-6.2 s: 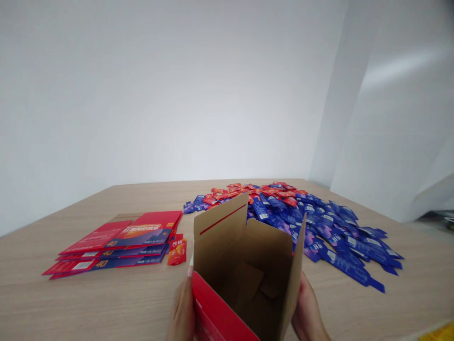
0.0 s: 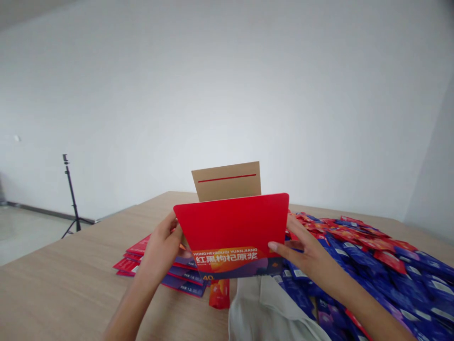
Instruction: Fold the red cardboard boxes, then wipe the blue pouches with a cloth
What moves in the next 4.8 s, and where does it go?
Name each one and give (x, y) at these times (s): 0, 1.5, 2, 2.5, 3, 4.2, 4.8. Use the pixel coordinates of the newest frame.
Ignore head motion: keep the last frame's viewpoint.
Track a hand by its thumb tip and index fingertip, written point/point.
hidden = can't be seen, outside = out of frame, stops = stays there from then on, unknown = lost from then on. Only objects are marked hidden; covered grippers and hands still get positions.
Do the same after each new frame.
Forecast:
red cardboard box: (231, 232) (212, 215) (220, 210) (205, 198) (197, 201) stops
red cardboard box: (142, 247) (142, 247) (142, 247) (142, 247) (142, 247) (157, 230) (143, 220)
left hand: (191, 226)/(194, 213) (186, 235)/(183, 228) (189, 238)/(190, 234) (190, 242)/(194, 242) (192, 246)/(196, 246) (170, 253)/(166, 256) (174, 246)/(176, 249)
right hand: (270, 242)/(263, 218) (226, 216)/(221, 212) (243, 213)/(241, 213) (215, 204)/(217, 200) (208, 206)/(210, 201) (205, 249)/(207, 249) (211, 235)/(212, 237)

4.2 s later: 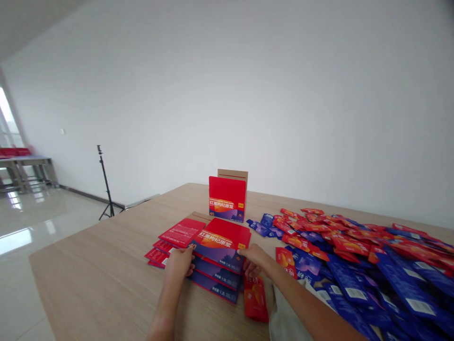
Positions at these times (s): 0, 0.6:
left hand: (197, 247)/(193, 250) (203, 242)/(204, 245)
right hand: (233, 247)/(233, 248) (242, 234)/(242, 237)

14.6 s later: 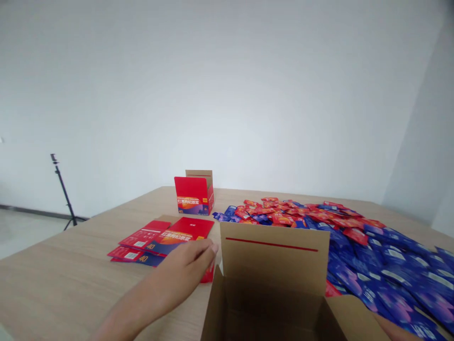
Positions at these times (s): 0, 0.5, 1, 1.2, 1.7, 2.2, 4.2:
red cardboard box: hidden (244, 276) (227, 220) (223, 206) (191, 197) (187, 202) (184, 195)
left hand: (219, 246)/(210, 270) (190, 275)/(194, 300) (169, 245)/(176, 259) (169, 251)/(169, 264) (172, 251)/(174, 260) (172, 263)/(176, 258) (160, 259)/(167, 259)

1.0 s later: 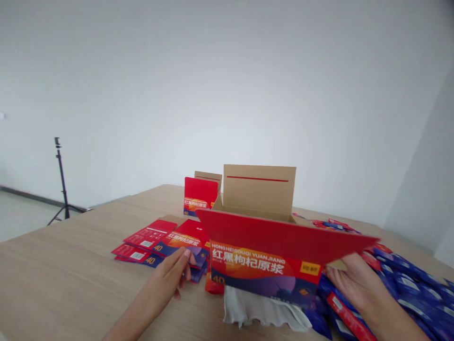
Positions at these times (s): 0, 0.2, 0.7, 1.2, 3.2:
red cardboard box: (254, 230) (246, 215) (206, 200) (196, 204) (195, 197)
left hand: (191, 250)/(194, 266) (186, 256)/(184, 269) (184, 255)/(185, 265) (181, 268)/(184, 263) (170, 262)/(176, 263)

